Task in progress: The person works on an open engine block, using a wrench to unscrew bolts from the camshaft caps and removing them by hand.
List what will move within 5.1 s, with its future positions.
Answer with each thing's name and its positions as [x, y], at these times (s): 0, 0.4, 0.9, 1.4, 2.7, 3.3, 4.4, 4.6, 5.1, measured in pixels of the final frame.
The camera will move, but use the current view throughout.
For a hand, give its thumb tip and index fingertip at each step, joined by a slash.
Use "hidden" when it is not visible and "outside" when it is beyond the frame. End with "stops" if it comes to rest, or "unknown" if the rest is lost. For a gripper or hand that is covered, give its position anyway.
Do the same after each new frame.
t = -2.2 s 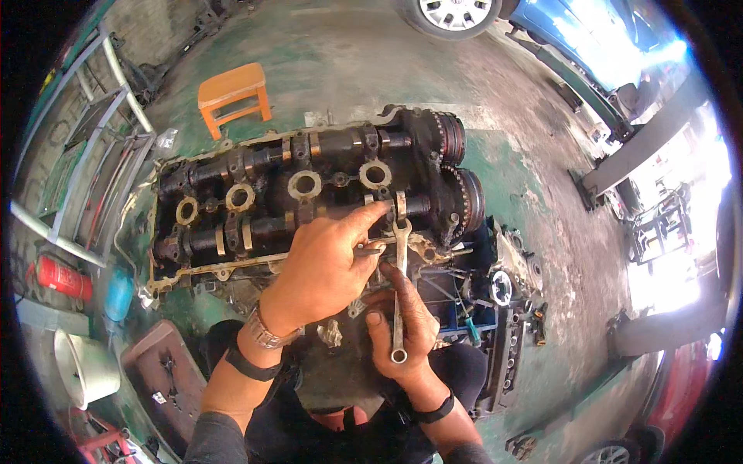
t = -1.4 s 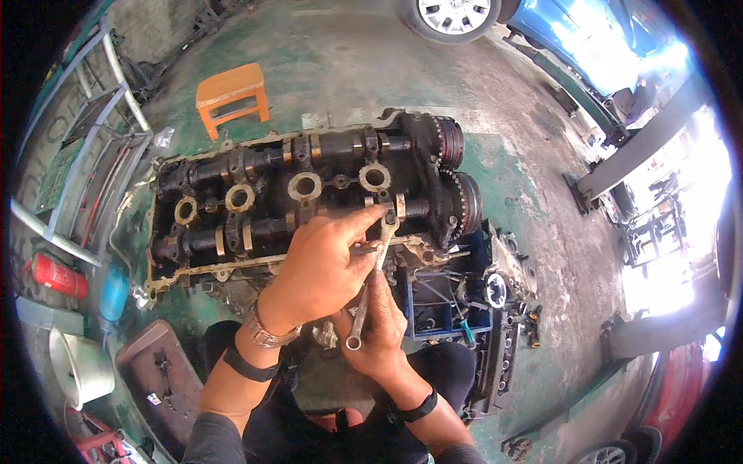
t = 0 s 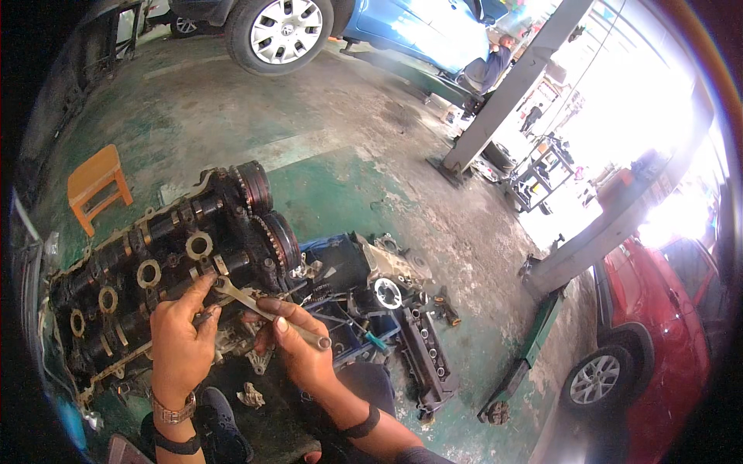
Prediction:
silver combination wrench: [272, 316] [243, 343] [237, 347] [232, 349] [236, 343] [267, 324] [230, 341] [247, 334] [253, 334]
right hand: [276, 318]/[260, 301] [235, 362]/[232, 330] [226, 370]/[226, 332] [219, 373]/[219, 333] [225, 363]/[218, 326] [260, 336]/[250, 317] [222, 360]/[216, 318] [237, 347]/[233, 315] [243, 347]/[242, 317]

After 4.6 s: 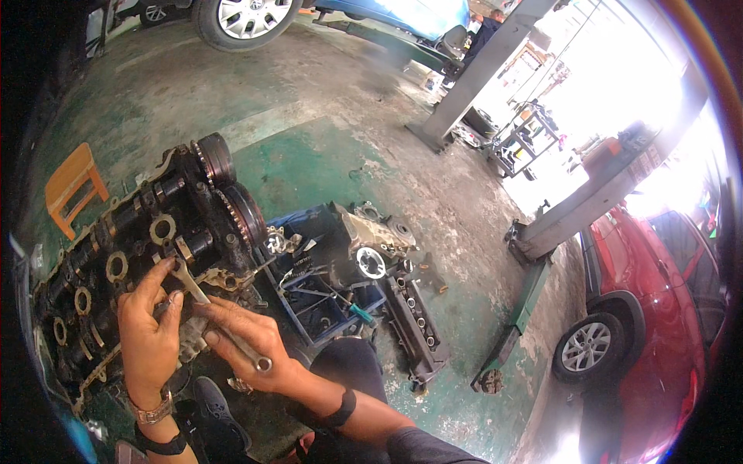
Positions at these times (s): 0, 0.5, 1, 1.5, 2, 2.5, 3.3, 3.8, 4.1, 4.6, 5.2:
silver combination wrench: [218, 319] [224, 318] [212, 331] [225, 313] [238, 292] [235, 314] [210, 330] [239, 298] [240, 308] [213, 331] [229, 315]
right hand: [210, 333]/[202, 300] [215, 333]/[211, 301] [204, 348]/[194, 305] [216, 327]/[206, 295] [240, 299]/[226, 281] [229, 326]/[220, 300] [206, 352]/[194, 308] [236, 311]/[225, 284] [232, 320]/[222, 295] [206, 350]/[197, 314] [221, 330]/[211, 301]

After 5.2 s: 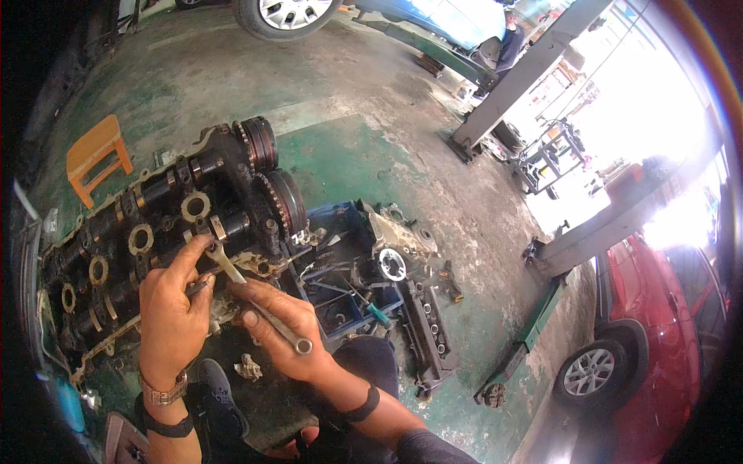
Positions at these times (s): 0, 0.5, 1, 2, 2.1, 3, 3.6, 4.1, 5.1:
silver combination wrench: [257, 300] [265, 289] [266, 289] [252, 309] [252, 309] [254, 306] [252, 307] [261, 298] [252, 308]
long steel bolt: [197, 283] [197, 285] [197, 286] [197, 285] [197, 285] [197, 287] [198, 287] [198, 285] [218, 281]
right hand: [246, 315]/[238, 285] [259, 302]/[249, 274] [261, 300]/[252, 274] [241, 323]/[237, 292] [242, 323]/[237, 292] [243, 319]/[236, 290] [242, 322]/[235, 293] [249, 313]/[242, 287] [239, 323]/[236, 287]

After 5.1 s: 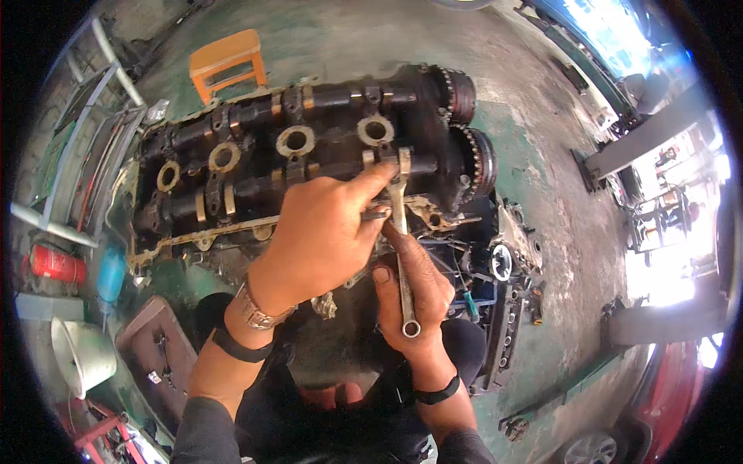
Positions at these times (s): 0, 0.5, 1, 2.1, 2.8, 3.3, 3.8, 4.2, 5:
silver combination wrench: [403, 255] [397, 253] [441, 231] [430, 239] [401, 256] [398, 257] [419, 247] [425, 237] [401, 259]
long steel bolt: [375, 215] [377, 211] [379, 213] [383, 213] [382, 215] [366, 216] [350, 211] stops
left hand: [376, 214]/[390, 170] [378, 216]/[387, 170] [380, 218]/[387, 170] [380, 217]/[390, 169] [381, 221]/[398, 168] [366, 218]/[379, 173] stops
right hand: [379, 266]/[396, 228] [373, 262]/[395, 222] [452, 245]/[437, 214] [430, 253]/[420, 227] [374, 273]/[391, 233] [369, 276]/[380, 244] [416, 261]/[401, 235] [428, 249]/[408, 228] [383, 271]/[387, 244]

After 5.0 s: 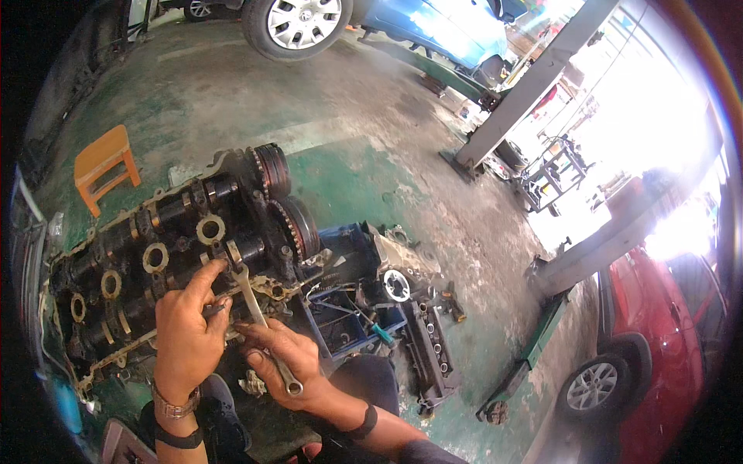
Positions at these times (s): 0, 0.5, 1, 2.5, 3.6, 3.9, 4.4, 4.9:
silver combination wrench: [266, 332] [260, 335] [290, 301] [270, 325] [265, 329] [269, 328] [265, 331] [284, 317]
right hand: [255, 346]/[250, 323] [248, 355]/[244, 326] [306, 304]/[278, 298] [259, 337]/[254, 307] [257, 342]/[248, 313] [256, 342]/[251, 312] [253, 344]/[246, 317] [273, 326]/[262, 307]

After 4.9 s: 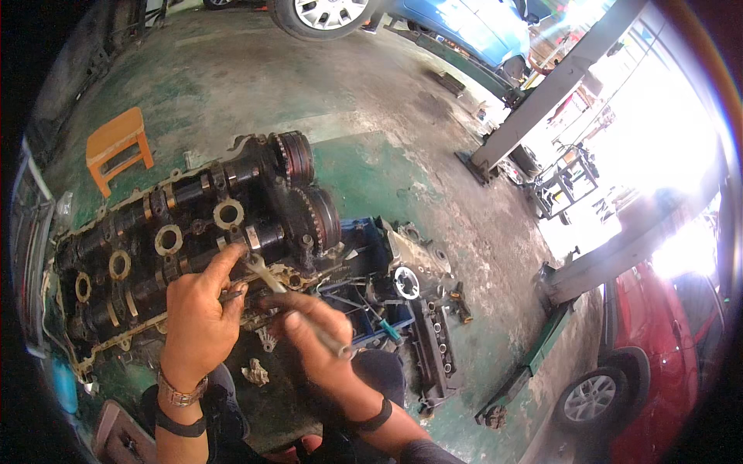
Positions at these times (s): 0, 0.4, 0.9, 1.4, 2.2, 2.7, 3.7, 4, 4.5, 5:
silver combination wrench: [298, 307] [289, 324] [284, 326] [274, 323] [295, 302] [280, 318] [269, 325] stops
right hand: [287, 316]/[277, 296] [275, 333]/[265, 311] [267, 337]/[266, 304] [253, 337]/[260, 297] [290, 307]/[276, 280] [263, 336]/[265, 296] [249, 340]/[257, 299] stops

